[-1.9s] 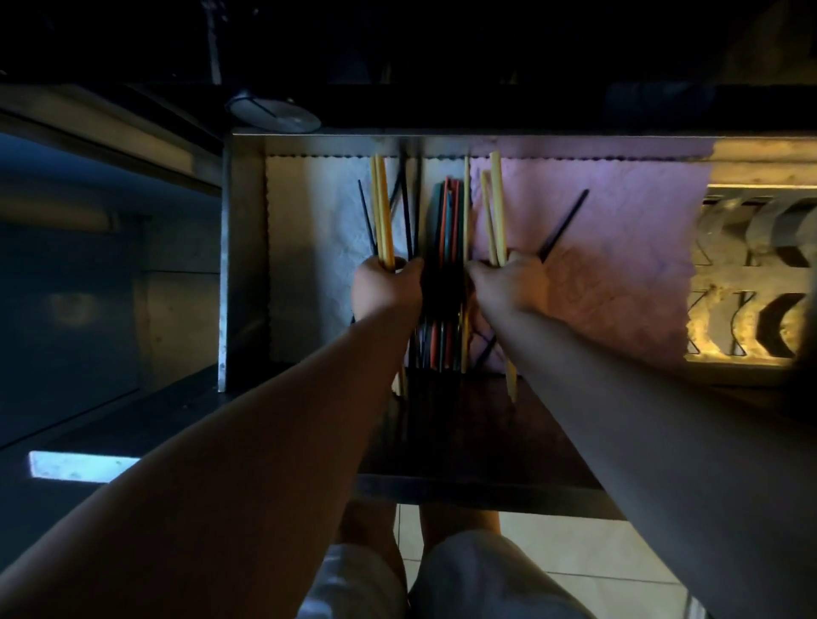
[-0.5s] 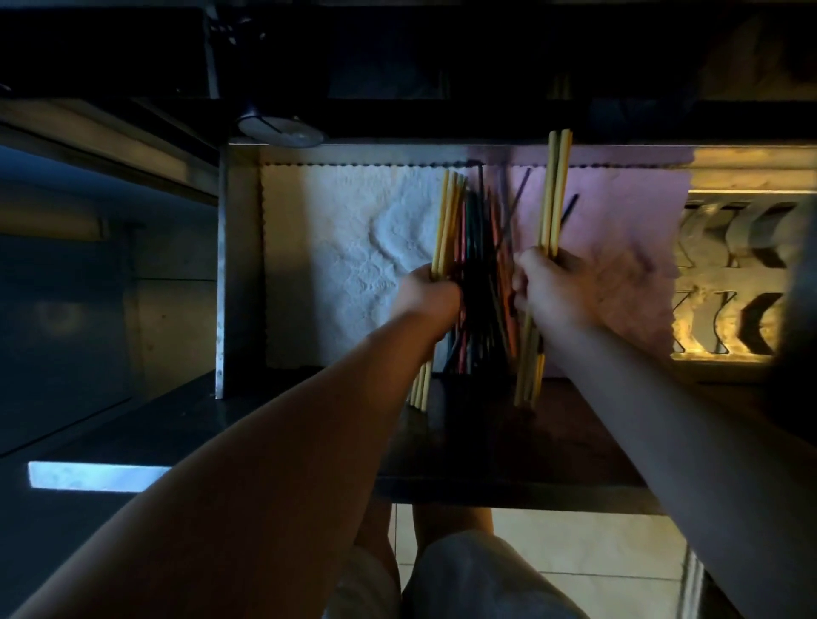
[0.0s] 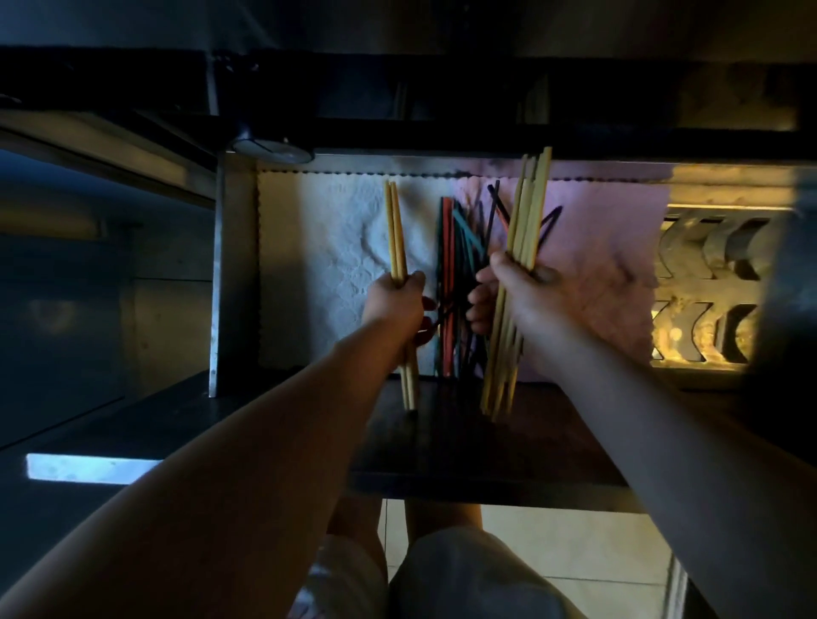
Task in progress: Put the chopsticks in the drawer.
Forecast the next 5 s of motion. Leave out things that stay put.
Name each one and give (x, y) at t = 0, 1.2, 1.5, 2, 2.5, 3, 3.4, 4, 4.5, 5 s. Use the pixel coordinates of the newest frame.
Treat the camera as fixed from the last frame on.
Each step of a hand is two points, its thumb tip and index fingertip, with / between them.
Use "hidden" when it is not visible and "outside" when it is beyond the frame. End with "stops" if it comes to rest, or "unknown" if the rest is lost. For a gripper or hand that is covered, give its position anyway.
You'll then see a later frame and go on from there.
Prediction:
bunch of wooden chopsticks: (401, 291) (287, 275) (282, 272) (279, 269) stops
bunch of wooden chopsticks: (516, 283) (345, 276) (337, 271) (311, 269) (316, 268) (316, 267) (313, 267) (302, 262) (301, 262) (312, 265)
left hand: (418, 273)/(424, 286) (286, 305)/(281, 279) (291, 305)/(277, 273) (316, 329)/(289, 259) (303, 332)/(307, 254) (303, 329)/(310, 257) (301, 344)/(308, 263) (298, 345)/(303, 262) (306, 340)/(306, 262) (325, 324)/(368, 275)
right hand: (492, 252)/(476, 279) (318, 279)/(335, 274) (327, 269)/(345, 262) (346, 277)/(352, 262) (341, 274)/(344, 256) (343, 269)/(340, 248) (326, 248)/(331, 232) (316, 244)/(328, 242) (317, 225)/(329, 232) (376, 248)/(375, 250)

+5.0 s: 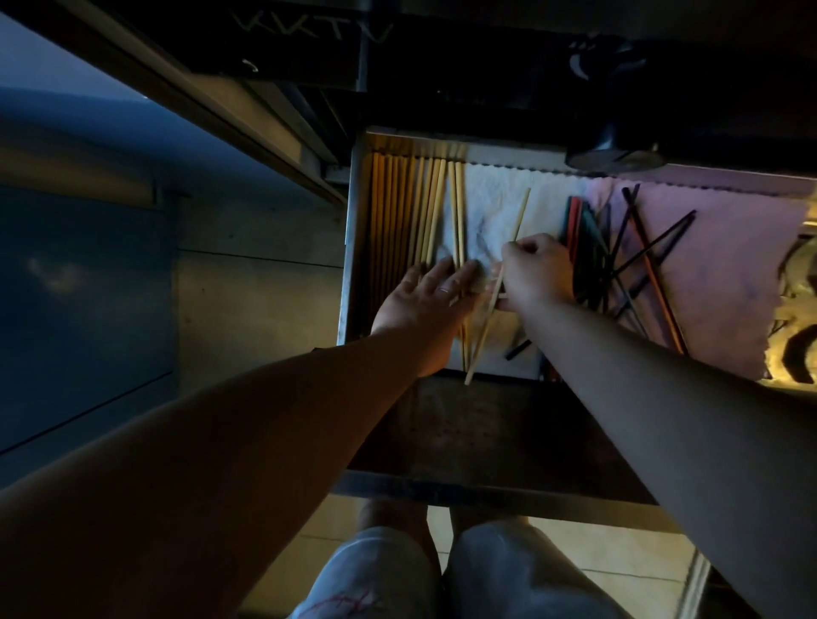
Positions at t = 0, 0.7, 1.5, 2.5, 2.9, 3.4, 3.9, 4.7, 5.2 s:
left hand: (438, 321)/(490, 273) (438, 338)/(473, 290) (414, 311)/(424, 245) (410, 331)/(423, 255) (408, 325)/(423, 252) (411, 320)/(438, 251) (413, 323)/(438, 250) (514, 324)/(515, 286) (574, 314)/(559, 294)
right hand: (508, 247)/(503, 248) (499, 260)/(494, 257) (441, 265)/(451, 264) (430, 262)/(441, 270) (437, 260)/(438, 263) (464, 256)/(468, 252) (450, 270)/(448, 268) (587, 283)/(572, 275) (663, 305)/(659, 287)

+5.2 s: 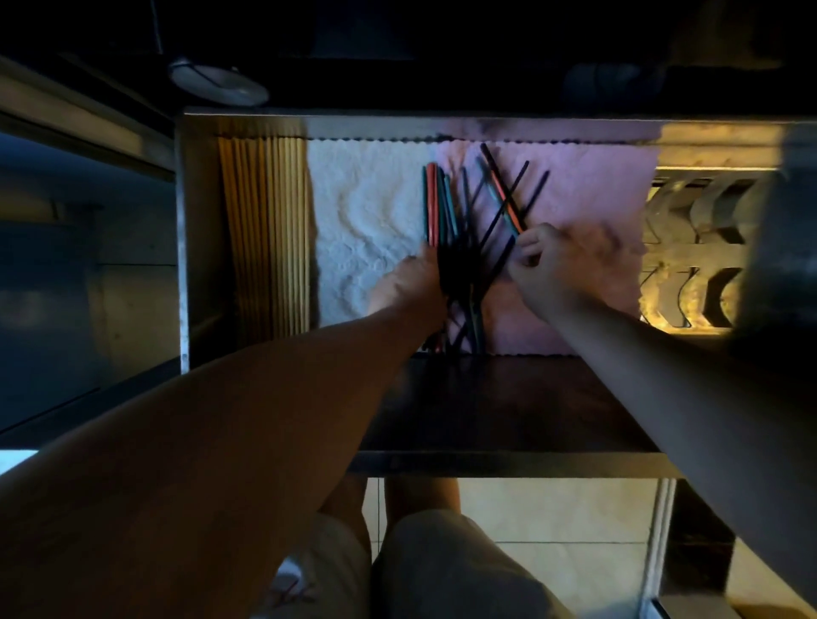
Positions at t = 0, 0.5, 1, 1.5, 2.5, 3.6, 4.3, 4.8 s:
pair of black chopsticks: hidden (425, 241) (444, 252) (426, 253) (402, 262) (422, 257) (431, 259) (429, 255)
pair of black chopsticks: (526, 237) (540, 244) (536, 243) (533, 238) (544, 243) (550, 237) (554, 241) (568, 237)
orange-red chopstick: (525, 243) (534, 245) (531, 245) (533, 245) (539, 244) (528, 244) (553, 253) (571, 253)
left hand: (440, 281)/(428, 263) (477, 277)/(464, 254) (465, 252)/(456, 258) (432, 261)/(432, 269) (405, 274)/(405, 274) (425, 274)/(422, 278) stops
right hand: (519, 262)/(518, 246) (540, 250)/(553, 228) (532, 254)/(526, 248) (513, 246)/(521, 240) (528, 254)/(547, 248) (536, 233)/(542, 230) (522, 244)/(529, 248) (518, 227)/(525, 232)

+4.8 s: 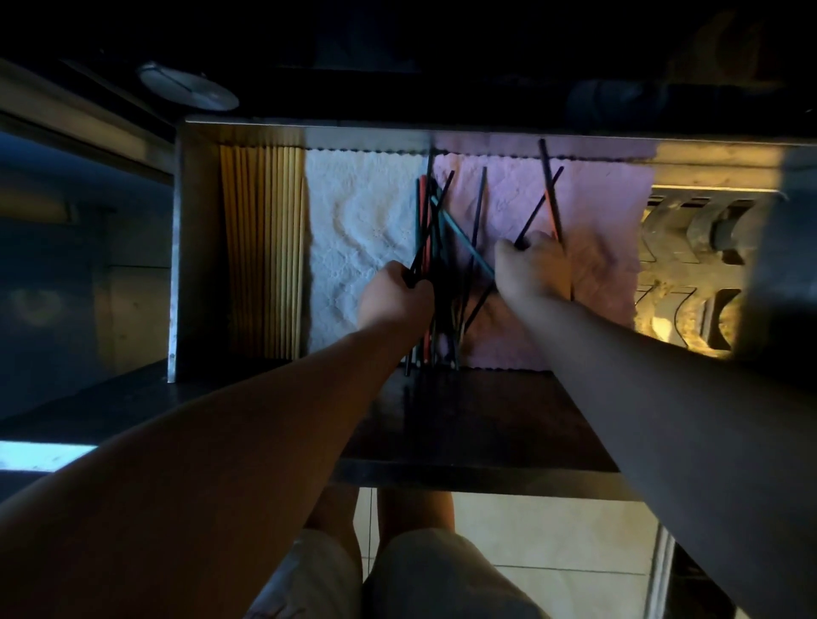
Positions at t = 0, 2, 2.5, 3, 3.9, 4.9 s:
pair of black chopsticks: (419, 265) (323, 264) (321, 272) (312, 270) (317, 257) (320, 253)
pair of black chopsticks: (559, 251) hidden (436, 250) (361, 254) (325, 258) (327, 252)
orange-red chopstick: (562, 268) hidden (479, 260) stops
left hand: (417, 284)/(415, 286) (315, 265)/(337, 268) (321, 274)/(329, 270) (315, 289)/(315, 271) (283, 329)/(309, 257) (336, 304)/(358, 257)

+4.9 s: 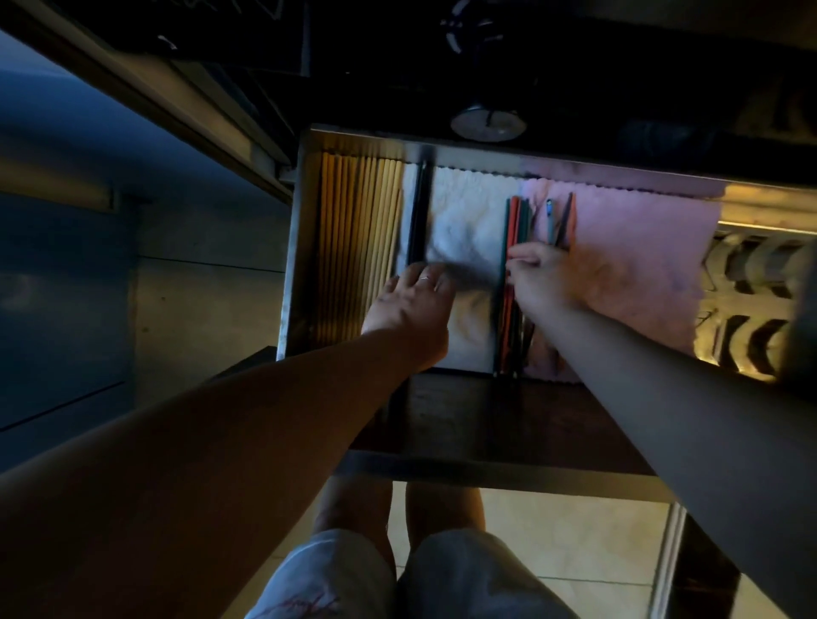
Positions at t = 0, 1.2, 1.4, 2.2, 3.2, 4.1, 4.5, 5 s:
bunch of dark green chopsticks: (517, 286) (497, 281) (490, 281) (492, 282) (498, 275) (524, 270) (516, 272) (482, 270)
teal and dark chopsticks: (545, 283) (545, 283) (545, 283) (545, 283) (547, 278) (583, 270) (581, 275) (600, 284)
orange-red chopstick: (566, 278) (584, 287) (584, 284) (593, 285) stops
left hand: (435, 313)/(455, 270) (503, 294)/(499, 294) (496, 288)/(493, 285) (510, 295)/(506, 298) (517, 287)/(507, 286) (536, 273)/(516, 277) (530, 262)/(516, 270) (522, 272)/(493, 274)
right hand: (510, 262)/(499, 252) (572, 278)/(580, 282) (579, 270)/(576, 274) (596, 266)/(608, 268) (564, 243)/(590, 232) (617, 230)/(603, 235) (618, 240)/(607, 243) (611, 226)/(601, 240)

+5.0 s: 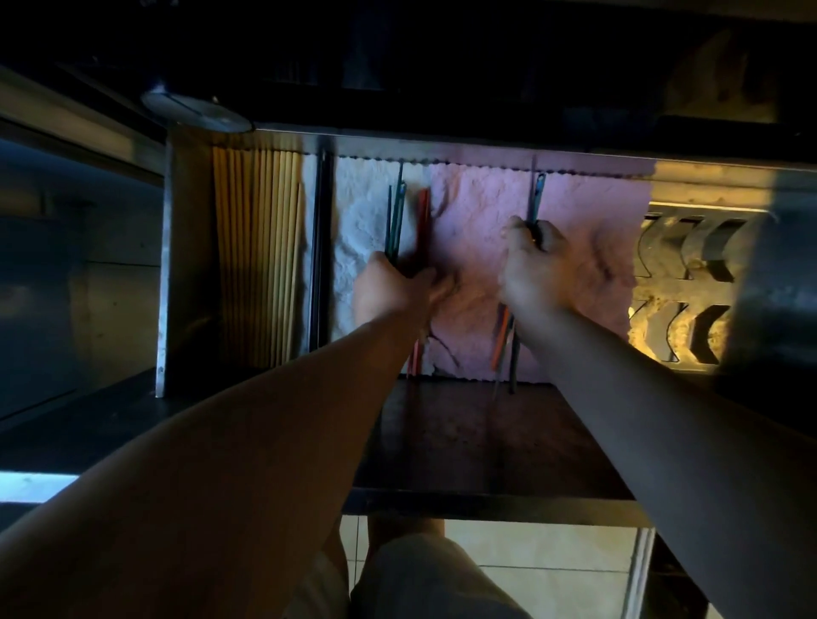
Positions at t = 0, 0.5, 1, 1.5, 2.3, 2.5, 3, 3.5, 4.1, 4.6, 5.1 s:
bunch of dark green chopsticks: (392, 267) (417, 264) (410, 275) (347, 268) (348, 264) (347, 264) (345, 265) (355, 267) (368, 263) stops
teal and dark chopsticks: (523, 276) (533, 276) (507, 283) (398, 276) (367, 261) (371, 267) (381, 270) stops
red chopsticks: (419, 281) (435, 277) (502, 275) stops
left hand: (432, 267)/(404, 270) (442, 268)/(437, 282) (421, 265)/(432, 272) (355, 278)/(353, 260) (321, 310)/(338, 242) (319, 318)/(336, 249) (316, 326)/(343, 263) (323, 333)/(353, 269) (318, 333)/(353, 276) stops
right hand: (513, 214)/(503, 229) (519, 232)/(511, 245) (489, 246)/(482, 249) (379, 270)/(381, 254) (365, 266)/(354, 245) (363, 277)/(361, 254) (370, 271)/(379, 249) (369, 263)/(374, 248) (358, 252)/(377, 253) (353, 244)/(365, 243) (360, 235)/(380, 215)

